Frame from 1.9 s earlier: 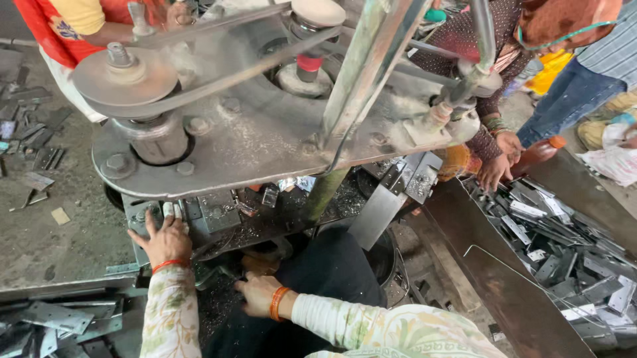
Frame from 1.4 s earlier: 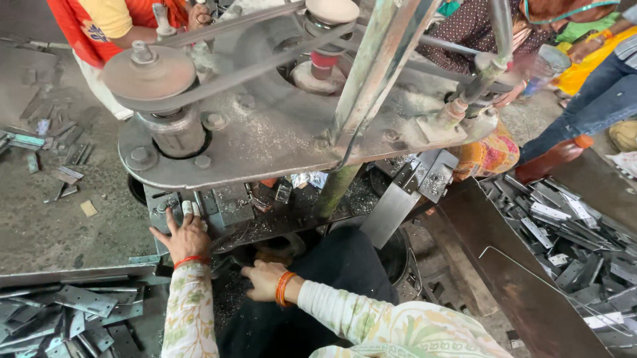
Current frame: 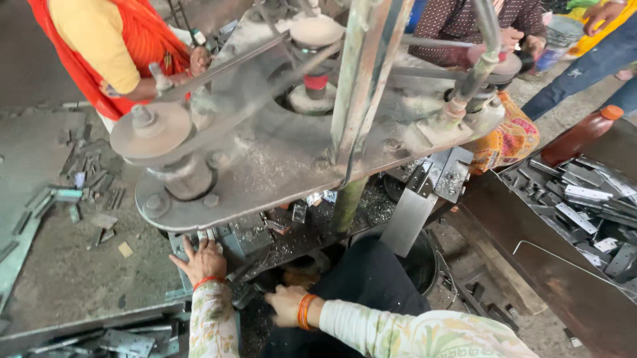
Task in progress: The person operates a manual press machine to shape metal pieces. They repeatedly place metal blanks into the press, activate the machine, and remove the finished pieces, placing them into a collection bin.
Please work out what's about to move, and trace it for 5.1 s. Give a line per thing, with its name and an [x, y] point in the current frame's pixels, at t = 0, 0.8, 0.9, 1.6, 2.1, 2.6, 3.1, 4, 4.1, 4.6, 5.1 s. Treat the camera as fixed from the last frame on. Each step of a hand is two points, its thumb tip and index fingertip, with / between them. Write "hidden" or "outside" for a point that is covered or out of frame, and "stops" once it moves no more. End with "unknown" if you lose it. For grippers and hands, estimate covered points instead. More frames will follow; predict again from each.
metal crank lever with black grip: [255, 286] [261, 287] [261, 287] [272, 298] [278, 295] [275, 285] [276, 290] [275, 292] [274, 292] [280, 292] [275, 297]
steel hinge with holes: [221, 243] [227, 236] [227, 233] [231, 230] [233, 220] [241, 241] [236, 263] [227, 240] [231, 245] [235, 239] [232, 237]
left hand: [216, 249]/[211, 241] [222, 243]/[216, 234] [222, 240]/[217, 233] [225, 234]/[220, 228] [229, 230]/[223, 222] [249, 277]/[240, 258] [241, 282]/[231, 271] [245, 274]/[230, 259] [238, 273]/[229, 256] [245, 263]/[235, 251] [245, 262]/[231, 249]
right hand: [276, 319]/[272, 302] [283, 318]/[277, 301] [280, 317]/[276, 299] [292, 324]/[287, 314] [297, 323]/[291, 312] [291, 306]/[286, 291] [290, 306]/[282, 284] [252, 263]/[237, 256] [262, 278]/[248, 257] [301, 322]/[292, 300] [299, 325]/[288, 307]

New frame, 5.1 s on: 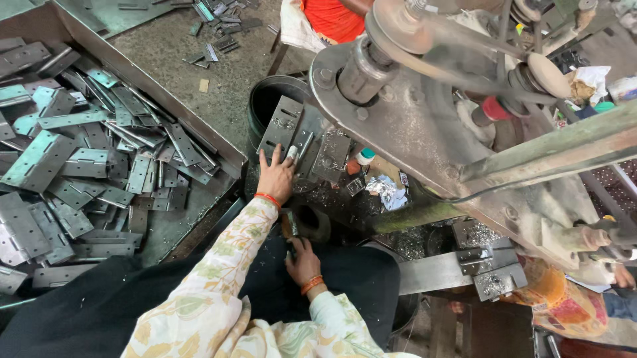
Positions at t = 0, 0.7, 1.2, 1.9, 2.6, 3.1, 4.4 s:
metal crank lever with black grip: [291, 220] [292, 210] [292, 218] [294, 217] [290, 216] [292, 218] [284, 208]
steel hinge with holes: [304, 151] [302, 148] [306, 142] [310, 138] [308, 127] [309, 128] hidden
left hand: [296, 176]/[294, 158] [297, 173]/[294, 170] [298, 165]/[298, 155] [297, 163]/[298, 152] [299, 154]/[300, 143] [301, 150]/[300, 140] [173, 205]/[147, 206]
right hand: [288, 254]/[291, 236] [291, 241]/[295, 222] [289, 248]/[294, 232] [289, 252]/[291, 240] [286, 249]/[288, 237] [291, 250]/[296, 234] [290, 234]/[293, 221]

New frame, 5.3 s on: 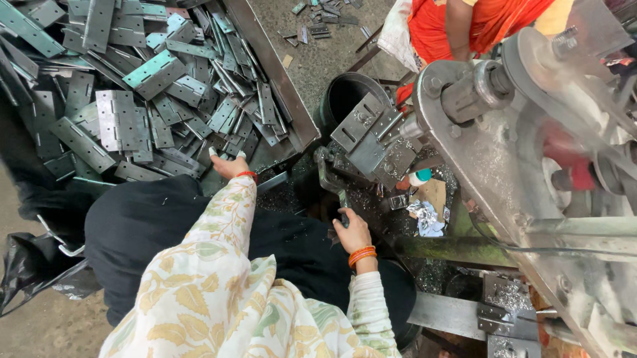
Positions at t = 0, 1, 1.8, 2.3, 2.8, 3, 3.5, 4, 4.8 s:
metal crank lever with black grip: [341, 195] [353, 203] [348, 195] [343, 197] [349, 199] [353, 196] [343, 210] stops
steel hinge with holes: [230, 149] [252, 154] [220, 145] [351, 147] [363, 155] [368, 154] [378, 155] [377, 147] [380, 147]
left hand: [243, 154]/[209, 149] [240, 154]/[209, 151] [232, 144]/[209, 123] [330, 166]/[346, 158] [337, 174]/[346, 160] [345, 172]/[348, 162] [351, 170]/[358, 161] [362, 158]/[361, 151] [370, 156]/[371, 148]
right hand: [334, 220]/[340, 210] [340, 229]/[347, 219] [328, 219]/[335, 209] [324, 220]/[332, 210] [329, 224]/[339, 212] [334, 220]/[344, 208] [321, 240]/[330, 228] [324, 236]/[334, 223] [322, 240]/[330, 228]

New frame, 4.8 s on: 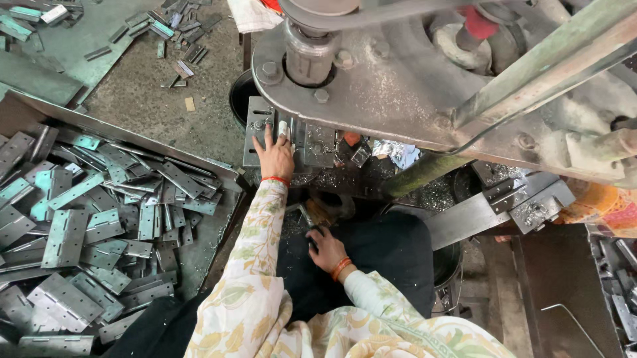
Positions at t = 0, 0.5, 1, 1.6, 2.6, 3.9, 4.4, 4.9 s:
metal crank lever with black grip: [304, 212] [300, 201] [305, 208] [298, 204] [300, 209] [305, 212] [301, 211] [304, 199]
steel hinge with holes: [294, 134] [292, 132] [295, 128] [283, 166] [288, 156] [293, 132] [290, 130] [293, 121]
left hand: [291, 149]/[288, 141] [288, 143]/[285, 133] [288, 138]/[285, 128] [277, 193]/[275, 177] [278, 184]/[268, 161] [288, 158]/[287, 149] [284, 150]/[285, 141] [288, 150]/[288, 140]
right hand: [310, 250]/[309, 235] [308, 233]/[308, 215] [310, 242]/[308, 229] [303, 236]/[303, 218] [294, 187]/[285, 178] [315, 239]/[313, 227] [309, 237]/[308, 223] [313, 224]/[314, 214]

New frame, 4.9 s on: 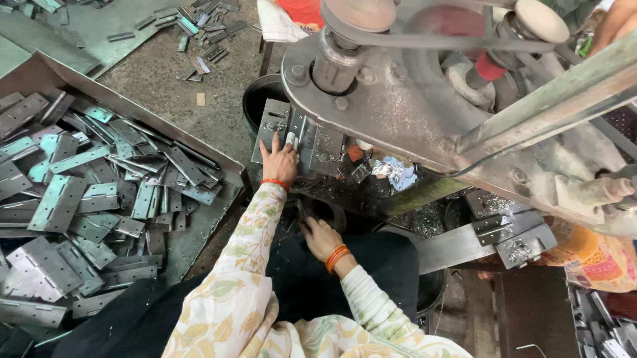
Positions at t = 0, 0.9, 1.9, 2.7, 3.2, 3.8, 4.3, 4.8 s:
steel hinge with holes: hidden hidden [188, 212] [296, 159] [296, 161] [296, 161] [299, 165] [301, 168]
left hand: [293, 158]/[294, 149] [227, 189]/[213, 171] [197, 218]/[185, 216] [295, 197]/[302, 174] [293, 187]/[289, 164] [293, 191]/[290, 167] [295, 188]/[288, 169] [281, 212]/[297, 210]
right hand: [305, 231]/[307, 223] [304, 236]/[303, 225] [303, 234]/[301, 225] [302, 237]/[303, 226] [302, 236]/[302, 223] [303, 236]/[303, 223] [303, 235]/[302, 224] [314, 217]/[315, 201]

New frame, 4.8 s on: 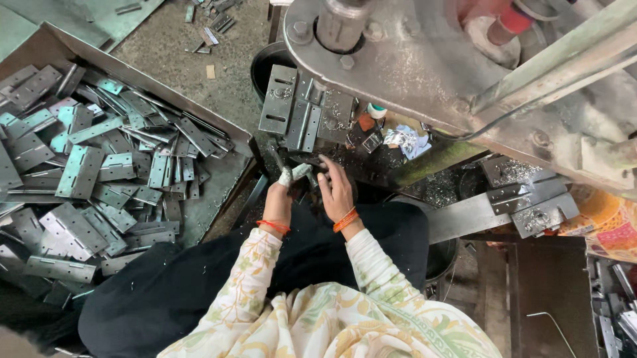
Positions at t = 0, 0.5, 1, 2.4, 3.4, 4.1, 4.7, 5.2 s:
steel hinge with holes: [306, 127] [306, 127] [306, 120] [307, 107] [306, 99] [307, 98] [310, 93] [300, 123]
left hand: [287, 173]/[304, 171] [319, 197]/[316, 181] [298, 143]/[296, 132] [301, 126]/[297, 122] [301, 117]/[298, 116] [301, 111]/[299, 108] [300, 113]/[299, 105] [291, 155]/[288, 152]
right hand: [320, 178]/[321, 161] [322, 171]/[318, 170] [310, 195]/[320, 172] [311, 205]/[315, 183] [307, 214]/[308, 199] [311, 209]/[312, 194] [308, 207]/[308, 195] [310, 196]/[309, 185]

